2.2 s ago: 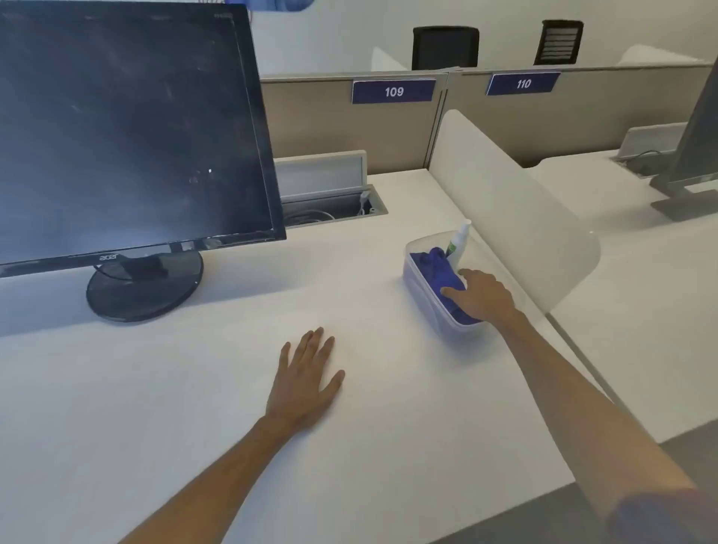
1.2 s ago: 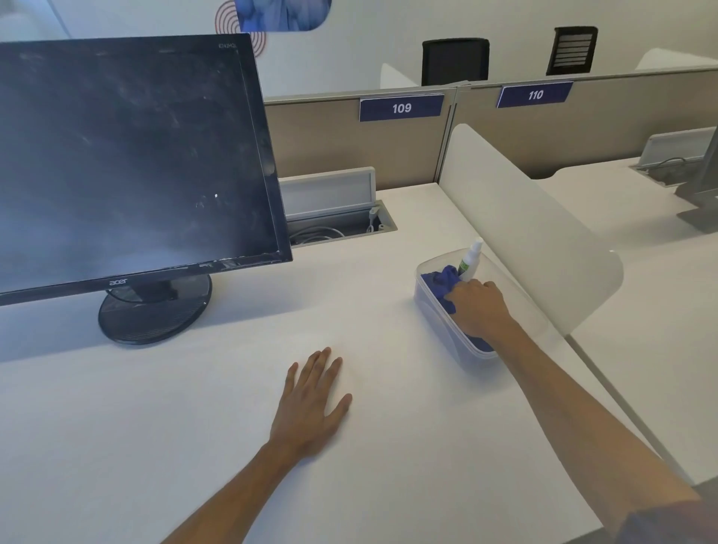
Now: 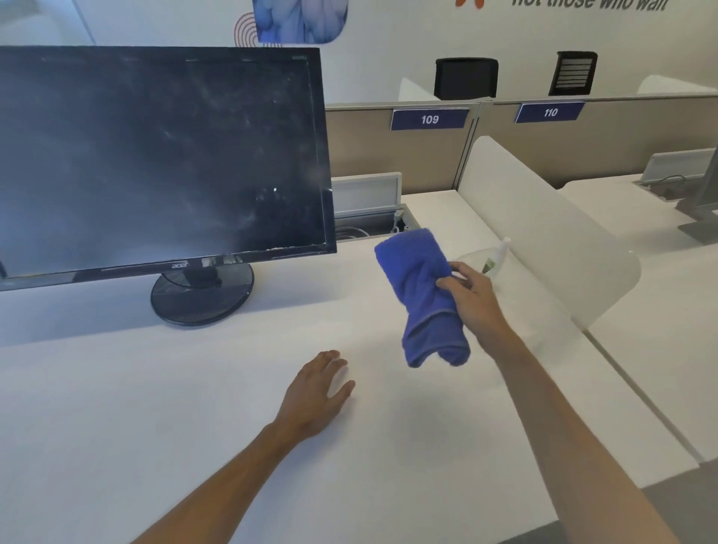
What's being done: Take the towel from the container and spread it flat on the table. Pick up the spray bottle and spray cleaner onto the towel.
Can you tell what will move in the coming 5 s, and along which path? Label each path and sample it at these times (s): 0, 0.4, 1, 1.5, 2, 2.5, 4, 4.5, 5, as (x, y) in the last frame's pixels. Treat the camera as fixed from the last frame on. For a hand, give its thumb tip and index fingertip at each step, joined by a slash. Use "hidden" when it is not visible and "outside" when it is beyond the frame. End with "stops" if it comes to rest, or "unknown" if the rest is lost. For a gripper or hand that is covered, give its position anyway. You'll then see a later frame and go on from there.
blue microfiber towel: (424, 297) (354, 352) (321, 364) (346, 370) stops
small white spray bottle: (495, 259) (495, 259) (495, 259) (495, 259) (495, 259) (494, 262) (423, 326) (390, 360) (389, 371)
left hand: (351, 382)/(347, 360) (324, 327)/(347, 333) (312, 347)/(315, 343) (304, 350)/(301, 342) (299, 348)/(286, 336) (292, 359)/(280, 335) (273, 386)/(264, 356) (268, 391)/(258, 362) (267, 391)/(259, 362)
right hand: (441, 280)/(435, 272) (362, 332)/(360, 338) (315, 360)/(321, 357) (379, 353)/(389, 343) (434, 299)/(435, 296) (496, 248)/(517, 243) (427, 294)/(419, 289) (387, 331)/(382, 326) (381, 339)/(378, 334)

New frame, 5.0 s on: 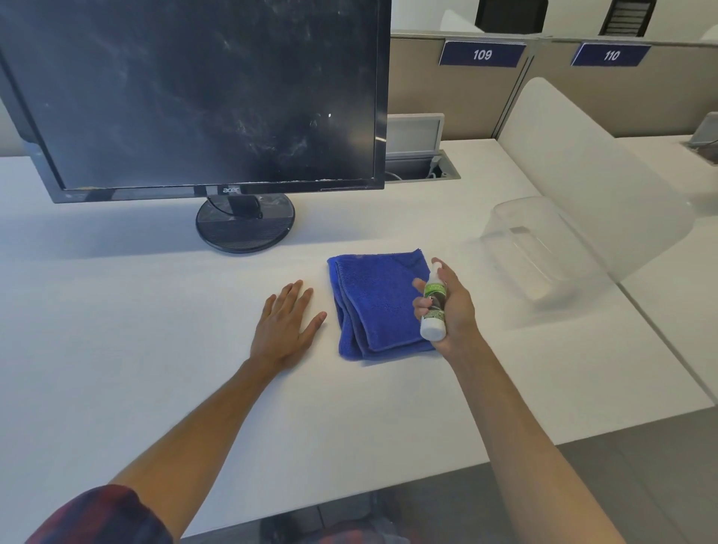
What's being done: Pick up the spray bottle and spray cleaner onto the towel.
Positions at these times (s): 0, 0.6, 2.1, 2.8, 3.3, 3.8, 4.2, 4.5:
small white spray bottle: (434, 303) (415, 254) (418, 254) (443, 235) (468, 243) stops
right hand: (436, 269)/(433, 264) (414, 253)/(410, 240) (416, 254)/(411, 240) (436, 242)/(440, 213) (458, 237)/(477, 211) (470, 234)/(497, 211) (414, 284)/(439, 279) (401, 287)/(418, 289)

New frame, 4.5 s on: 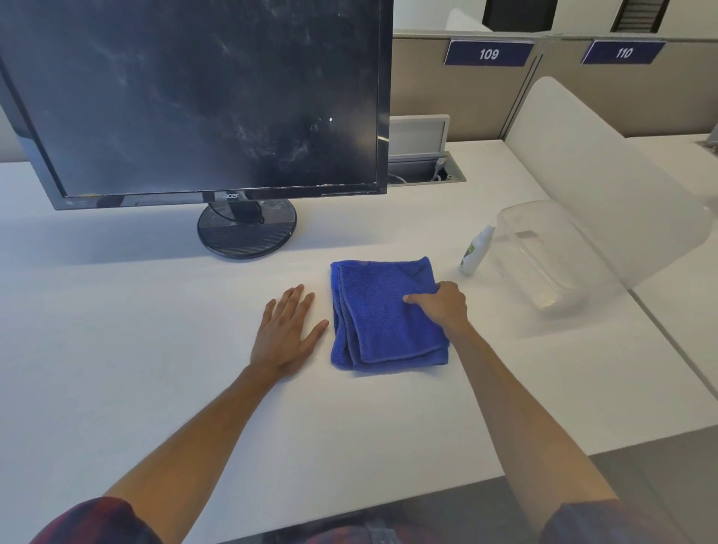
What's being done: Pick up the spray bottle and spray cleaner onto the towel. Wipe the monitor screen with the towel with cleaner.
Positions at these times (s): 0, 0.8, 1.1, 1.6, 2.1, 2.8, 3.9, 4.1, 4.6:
blue microfiber towel: (387, 313) (349, 269) (331, 168) (250, 72) (232, 75) (142, 51) (77, 77) (113, 135) (119, 151)
left hand: (320, 321)/(309, 293) (268, 300)/(257, 275) (170, 243)/(151, 215) (69, 140)/(11, 109) (44, 126)/outside (21, 136)/outside outside/(14, 103) outside/(13, 105) outside/(10, 98)
right hand: (403, 294)/(421, 296) (359, 242)/(360, 244) (331, 151)/(340, 153) (211, 75)/(215, 20) (182, 92)/(196, 30) (109, 48)/outside (48, 85)/(5, 43) (83, 146)/(36, 110) (91, 151)/(50, 129)

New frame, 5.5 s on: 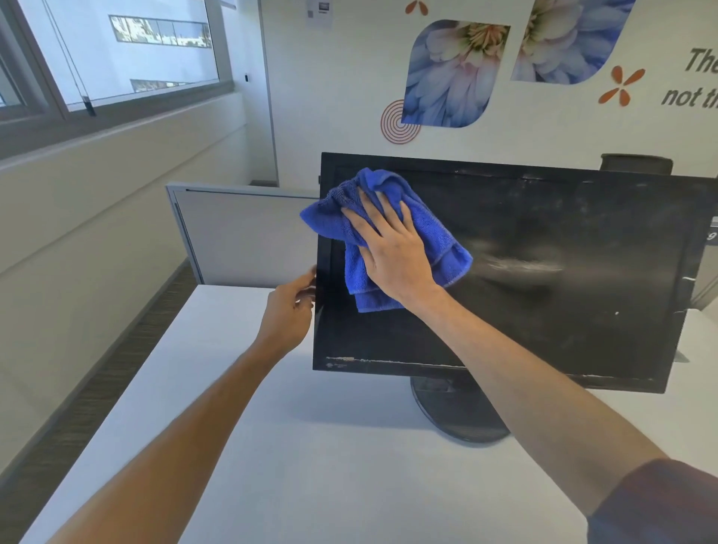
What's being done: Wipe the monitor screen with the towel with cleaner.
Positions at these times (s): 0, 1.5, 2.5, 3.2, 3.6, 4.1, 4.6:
blue microfiber towel: (386, 240) (422, 258) (457, 199) (552, 211) (649, 219) (689, 223) (667, 317)
left hand: (297, 301)/(316, 266) (323, 311)/(323, 255) (324, 315)/(325, 256) (329, 313)/(326, 258) stops
right hand: (367, 240)/(354, 207) (392, 276)/(384, 239) (442, 209)/(421, 171) (523, 219)/(532, 174) (627, 226)/(642, 177) (676, 229)/(693, 182) (662, 323)/(664, 287)

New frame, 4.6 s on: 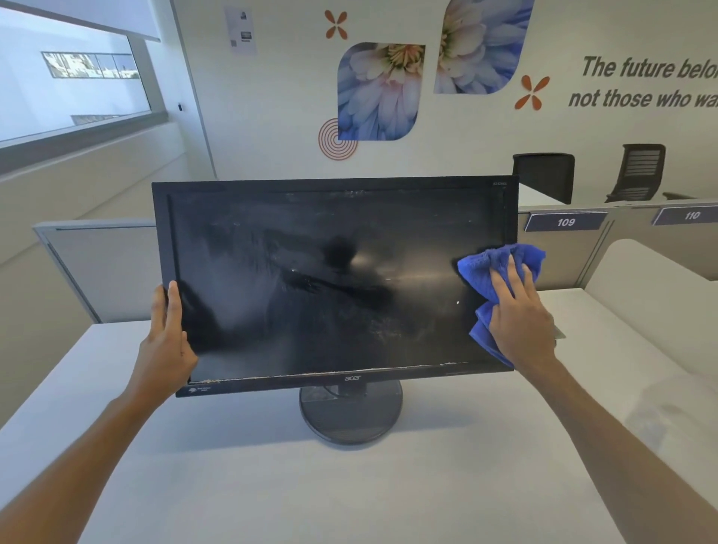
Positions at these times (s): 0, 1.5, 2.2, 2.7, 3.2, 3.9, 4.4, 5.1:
blue microfiber towel: (501, 301) (330, 352) (282, 238) (375, 233) (486, 232) (498, 299) (485, 335) (430, 305)
right hand: (498, 307)/(496, 274) (314, 375)/(285, 356) (277, 242)/(253, 211) (371, 236)/(358, 204) (478, 232)/(471, 199) (497, 300)/(490, 275) (495, 332)/(479, 311) (415, 320)/(386, 304)

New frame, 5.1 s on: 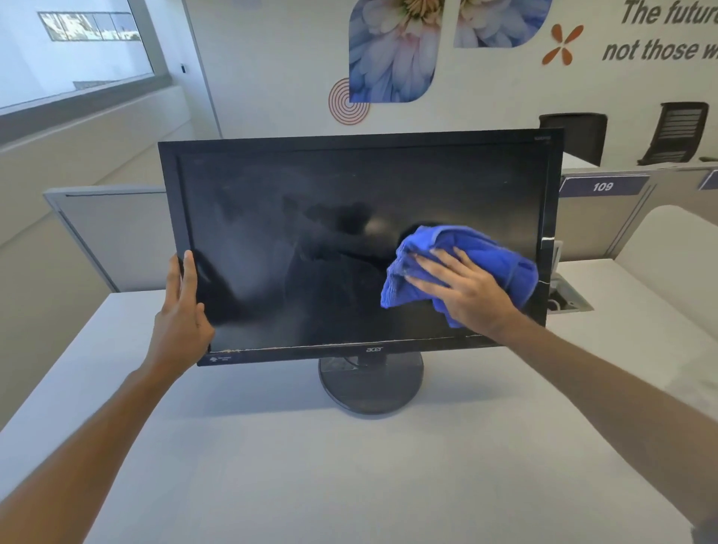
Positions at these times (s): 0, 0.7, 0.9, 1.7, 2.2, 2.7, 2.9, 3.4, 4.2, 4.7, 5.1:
blue microfiber towel: (458, 275) (378, 201) (372, 258) (307, 224) (278, 255) (237, 222) (252, 283) (273, 326) (339, 318) (379, 214) (404, 291)
left hand: (197, 310)/(188, 256) (199, 309)/(187, 256) (200, 311)/(189, 257) (192, 314)/(186, 255) (194, 313)/(178, 257) (182, 317)/(182, 272) (175, 324)/(190, 282) (187, 305)/(168, 255) (219, 305)/(184, 251) (256, 299)/(211, 258) (272, 302)/(233, 254)
right hand: (441, 290)/(410, 274) (355, 226)/(335, 188) (357, 283)/(326, 255) (293, 249)/(259, 219) (267, 262)/(230, 241) (220, 253)/(193, 217) (239, 312)/(206, 280) (272, 337)/(233, 316) (332, 329)/(295, 317) (361, 240)/(340, 204) (404, 299)/(369, 289)

